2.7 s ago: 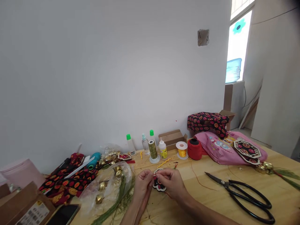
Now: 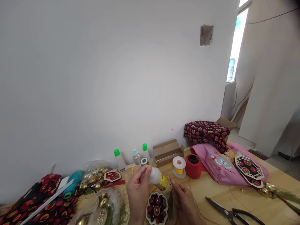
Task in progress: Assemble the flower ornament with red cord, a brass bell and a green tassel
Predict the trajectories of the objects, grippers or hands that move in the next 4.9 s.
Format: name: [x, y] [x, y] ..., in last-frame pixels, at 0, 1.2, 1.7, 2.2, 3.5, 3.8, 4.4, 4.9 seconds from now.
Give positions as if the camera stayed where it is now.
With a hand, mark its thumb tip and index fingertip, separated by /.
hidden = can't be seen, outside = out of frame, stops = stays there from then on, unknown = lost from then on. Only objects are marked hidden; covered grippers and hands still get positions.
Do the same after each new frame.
white glue bottle with yellow label: [159, 179] [160, 211] hidden hidden [132, 213] [132, 211] [129, 220] [130, 219]
left hand: [150, 169]/[150, 167] [156, 195]/[154, 190] unknown
right hand: [171, 181]/[171, 182] [165, 192]/[160, 196] [166, 192]/[165, 195] [162, 208]/[161, 211] [163, 203]/[161, 210] [163, 201]/[162, 208] [161, 205]/[160, 211] [161, 208]/[159, 214]

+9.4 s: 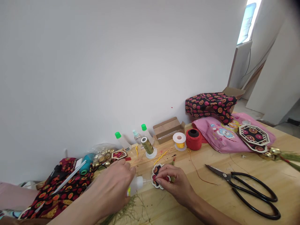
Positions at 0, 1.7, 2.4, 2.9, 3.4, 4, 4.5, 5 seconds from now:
white glue bottle with yellow label: [134, 186] [127, 185] [139, 182] [141, 188] [141, 188] [141, 188] [141, 188] [143, 168]
red cord loop: [155, 179] [158, 176] [153, 178] [144, 190] [140, 210] [148, 213] outside outside
left hand: [122, 191]/[130, 182] [123, 190]/[126, 188] [146, 181]/[141, 175] [134, 202]/[133, 190] [138, 203]/[146, 205] [136, 215]/[142, 205] [143, 223]/[145, 212] [141, 220]/[152, 209]
right hand: [157, 179]/[154, 182] [158, 175]/[158, 178] [154, 177]/[154, 182] [144, 188]/[145, 195] [139, 208]/[136, 213] [149, 214]/[150, 220] [150, 209]/[145, 203] [139, 186]/[134, 168]

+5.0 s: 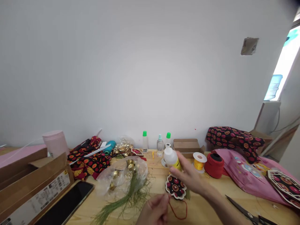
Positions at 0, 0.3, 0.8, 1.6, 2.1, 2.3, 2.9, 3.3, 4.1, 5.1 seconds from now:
white glue bottle with yellow label: [172, 159] [206, 161] [197, 161] [202, 165] [202, 172] [203, 173] [202, 176] [202, 178] [206, 176] [202, 179]
left hand: [170, 195]/[174, 197] [183, 181]/[184, 184] [177, 182]/[181, 182] [182, 188]/[184, 188] [185, 190]/[187, 193] [186, 192]/[189, 195] [188, 194]/[192, 198] [188, 195]/[192, 200] [189, 196]/[192, 203] [189, 194]/[191, 204]
right hand: [170, 169]/[166, 155] [207, 169]/[200, 155] [199, 165]/[195, 157] [205, 164]/[201, 156] [202, 168]/[202, 169] [201, 170]/[203, 171] [197, 176]/[201, 169] [196, 180]/[200, 171] [202, 173]/[203, 169] [198, 181]/[201, 170]

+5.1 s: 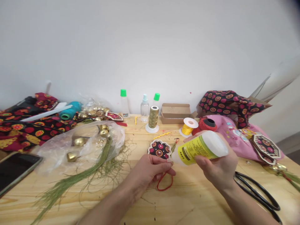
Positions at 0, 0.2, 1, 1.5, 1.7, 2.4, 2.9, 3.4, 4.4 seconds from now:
white glue bottle with yellow label: [198, 149] [198, 149] [196, 151] [205, 135] [196, 132] [196, 140] [198, 138] stops
right hand: [193, 153]/[198, 138] [192, 155]/[198, 140] [187, 154]/[196, 144] [213, 129]/[203, 131] [201, 130]/[196, 129] [191, 143]/[195, 126] [194, 142]/[198, 124] [195, 136]/[197, 125] [194, 140]/[199, 125]

